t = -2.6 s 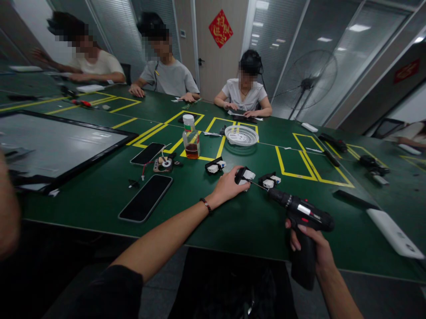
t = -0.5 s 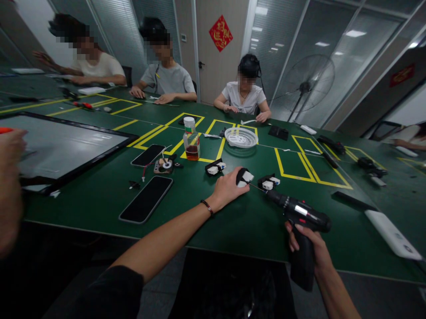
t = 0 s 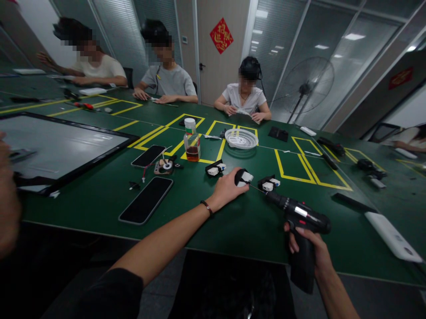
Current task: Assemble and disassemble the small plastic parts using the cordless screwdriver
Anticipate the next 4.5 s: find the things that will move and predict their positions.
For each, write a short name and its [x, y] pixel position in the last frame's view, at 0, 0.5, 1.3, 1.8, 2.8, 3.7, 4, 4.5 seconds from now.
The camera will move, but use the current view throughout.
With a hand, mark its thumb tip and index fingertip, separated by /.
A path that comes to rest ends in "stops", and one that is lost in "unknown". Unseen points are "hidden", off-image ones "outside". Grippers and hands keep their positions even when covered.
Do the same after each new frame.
black cordless screwdriver: [303, 222] [302, 222] [326, 222] [328, 197] [325, 195] stops
left hand: [247, 185]/[242, 169] [245, 184]/[242, 167] [245, 190]/[241, 170] [244, 190]/[241, 170] [247, 181]/[243, 167] [249, 181]/[244, 163] [250, 179]/[243, 160] [254, 181]/[250, 162]
right hand: [298, 227]/[288, 229] [298, 227]/[288, 227] [320, 222]/[311, 215] [323, 199]/[323, 205] [256, 174]/[252, 168] [256, 177]/[252, 170] [256, 176]/[252, 168] [258, 173]/[258, 167]

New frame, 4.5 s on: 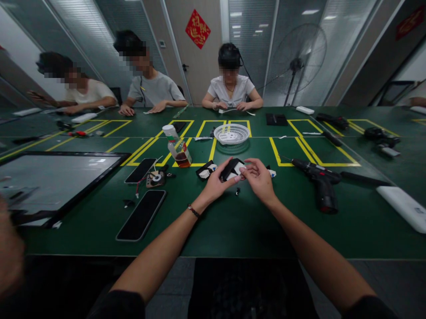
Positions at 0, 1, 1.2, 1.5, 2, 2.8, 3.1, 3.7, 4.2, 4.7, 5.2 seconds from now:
black and white plastic assembly: [233, 170] [223, 168] [225, 169] [225, 170] [226, 170] [227, 171] stops
small dark fastener: [238, 191] [238, 191] [238, 191] [234, 193] [235, 180] [237, 176] [235, 174] [235, 178] [236, 179] hidden hidden
left hand: [240, 179]/[234, 159] [227, 169]/[227, 167] [229, 171]/[229, 168] [230, 172]/[229, 169] [227, 170]/[229, 169] [226, 170]/[232, 170] [225, 169]/[232, 171] [226, 170]/[231, 170] [232, 173]/[232, 171] [231, 172]/[231, 169] [234, 175]/[229, 164]
right hand: [242, 170]/[243, 163] [238, 196]/[231, 190] [235, 194]/[231, 193] [235, 193]/[233, 193] [238, 181]/[235, 180] [239, 174]/[240, 172] [237, 175]/[236, 172] [237, 178]/[234, 176] [238, 179]/[236, 179] [240, 172]/[239, 171] [239, 173]/[237, 172]

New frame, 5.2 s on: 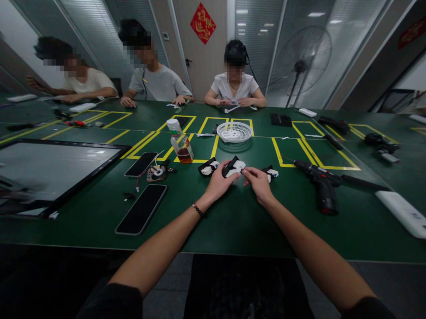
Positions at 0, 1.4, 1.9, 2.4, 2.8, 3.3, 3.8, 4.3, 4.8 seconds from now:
left hand: [239, 173]/[233, 162] [231, 165]/[235, 166] [231, 165]/[234, 167] [236, 168]/[235, 166] [239, 171]/[235, 164] [240, 173]/[234, 164] stops

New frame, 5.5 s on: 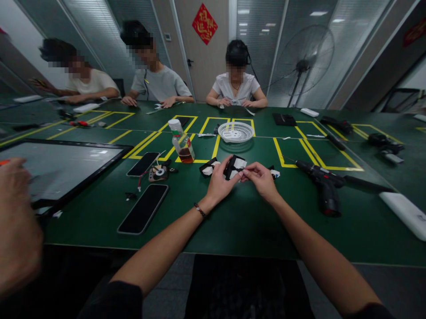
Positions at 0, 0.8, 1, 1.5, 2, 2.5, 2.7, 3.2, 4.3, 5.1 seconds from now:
left hand: [241, 173]/[232, 157] [241, 171]/[234, 158] [242, 171]/[234, 158] [243, 175]/[233, 153] [243, 175]/[234, 152] [243, 174]/[233, 152] [243, 174]/[234, 154] [242, 171]/[243, 167] [239, 171]/[242, 174] [241, 176]/[239, 168]
right hand: [245, 171]/[246, 171] [246, 170]/[247, 171] [246, 169]/[248, 170] [247, 171]/[247, 165] [250, 172]/[244, 171] [248, 172]/[245, 171] [249, 170]/[245, 165] [249, 171]/[243, 169] [247, 175]/[237, 167] [245, 177]/[237, 167]

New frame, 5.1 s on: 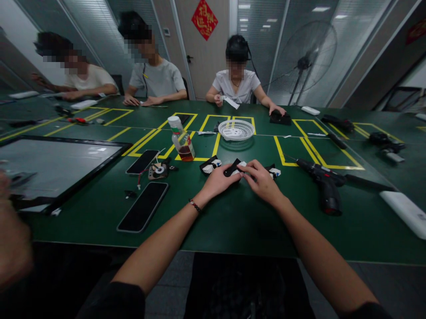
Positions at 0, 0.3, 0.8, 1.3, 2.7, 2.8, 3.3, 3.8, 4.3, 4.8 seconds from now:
black cordless screwdriver: [327, 181] [327, 181] [327, 181] [327, 181] [333, 182] [337, 183] [339, 147] [294, 167] [291, 172] [288, 174]
black and white plastic assembly: [236, 169] [236, 169] [236, 168] [237, 170] [244, 164] stops
black and white plastic assembly: [210, 166] [210, 166] [210, 166] [210, 166] [214, 166] [214, 166] [217, 166] [222, 169] stops
left hand: [242, 174]/[240, 167] [243, 173]/[240, 165] [240, 173]/[237, 159] [243, 172]/[235, 163] [217, 168]/[210, 168] [218, 166]/[212, 168] [215, 161]/[222, 162] [220, 165]/[227, 168] stops
right hand: [246, 175]/[237, 165] [247, 174]/[238, 166] [246, 175]/[238, 168] [254, 174]/[247, 160] [329, 187]/[338, 189] [332, 191]/[338, 192] [337, 157]/[323, 151] [294, 170]/[286, 175] [291, 176]/[278, 180] [288, 179]/[278, 182]

